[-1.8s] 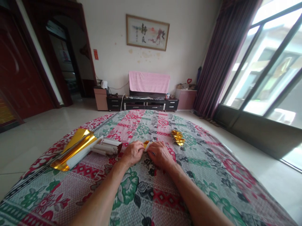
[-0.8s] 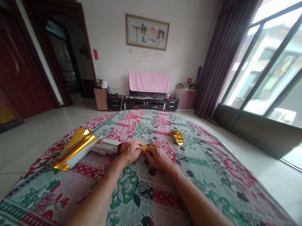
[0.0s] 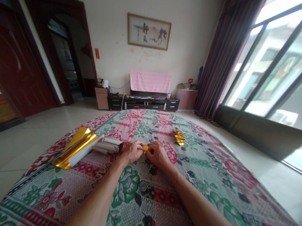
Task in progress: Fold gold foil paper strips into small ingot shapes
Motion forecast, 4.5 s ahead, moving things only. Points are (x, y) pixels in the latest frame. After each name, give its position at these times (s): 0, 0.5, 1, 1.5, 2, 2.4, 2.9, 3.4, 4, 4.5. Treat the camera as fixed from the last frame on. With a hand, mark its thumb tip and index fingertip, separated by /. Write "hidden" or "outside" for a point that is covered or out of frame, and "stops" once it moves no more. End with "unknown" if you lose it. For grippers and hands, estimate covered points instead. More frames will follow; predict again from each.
right hand: (149, 151)/(149, 154) (150, 151)/(149, 154) (150, 151)/(149, 154) (149, 151)/(146, 153) (148, 150)/(147, 153) (148, 150)/(147, 152) (150, 150)/(146, 152) (156, 145)/(149, 142) (153, 146)/(149, 148) (153, 150)/(150, 151)

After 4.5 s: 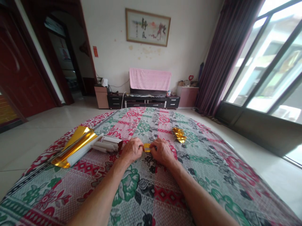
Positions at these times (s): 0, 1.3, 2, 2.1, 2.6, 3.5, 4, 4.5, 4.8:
left hand: (141, 147)/(143, 149) (143, 148)/(146, 150) (145, 147)/(147, 150) (146, 148)/(147, 150) (145, 150)/(148, 152) (149, 152)/(149, 153) (147, 148)/(147, 151) stops

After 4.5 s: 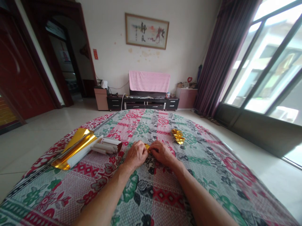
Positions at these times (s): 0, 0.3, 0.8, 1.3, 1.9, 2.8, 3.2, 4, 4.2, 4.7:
left hand: (144, 149)/(145, 152) (146, 151)/(147, 154) (145, 149)/(149, 147) (144, 149)/(147, 147) (144, 150)/(146, 147) (146, 150)/(147, 148) (146, 150)/(147, 148) (145, 150)/(145, 149) (144, 150)/(145, 149) (136, 144)/(141, 141)

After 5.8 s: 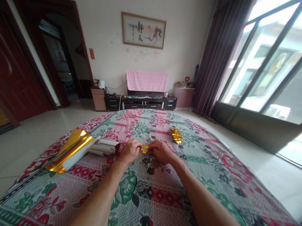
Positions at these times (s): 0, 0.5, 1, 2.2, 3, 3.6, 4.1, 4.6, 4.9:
right hand: (154, 149)/(148, 151) (151, 149)/(149, 150) (153, 150)/(148, 152) (152, 148)/(149, 150) (150, 146)/(149, 145) stops

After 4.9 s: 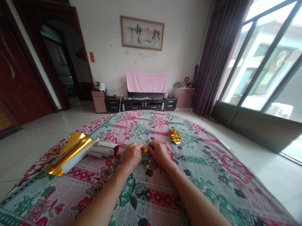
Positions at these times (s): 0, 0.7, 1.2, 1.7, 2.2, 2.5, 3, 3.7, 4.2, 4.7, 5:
right hand: (149, 148)/(148, 148) (149, 147)/(147, 149) (148, 147)/(147, 149) (148, 147)/(146, 148) (146, 148)/(148, 149) (147, 148)/(147, 149) (149, 147)/(146, 148) (148, 148)/(147, 149) (151, 150)/(147, 149) (149, 147)/(146, 147) (150, 143)/(149, 139)

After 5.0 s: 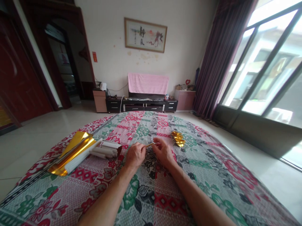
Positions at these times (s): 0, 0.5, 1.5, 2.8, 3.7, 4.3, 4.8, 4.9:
left hand: (144, 147)/(146, 149) (146, 147)/(149, 147) (148, 145)/(150, 146) (148, 144)/(150, 147) (145, 146)/(147, 143) stops
right hand: (154, 145)/(153, 141) (150, 145)/(149, 142) (149, 146)/(148, 141) (148, 148)/(147, 142) (149, 150)/(145, 142) (149, 150)/(146, 142) (151, 143)/(149, 142) (151, 143)/(149, 141)

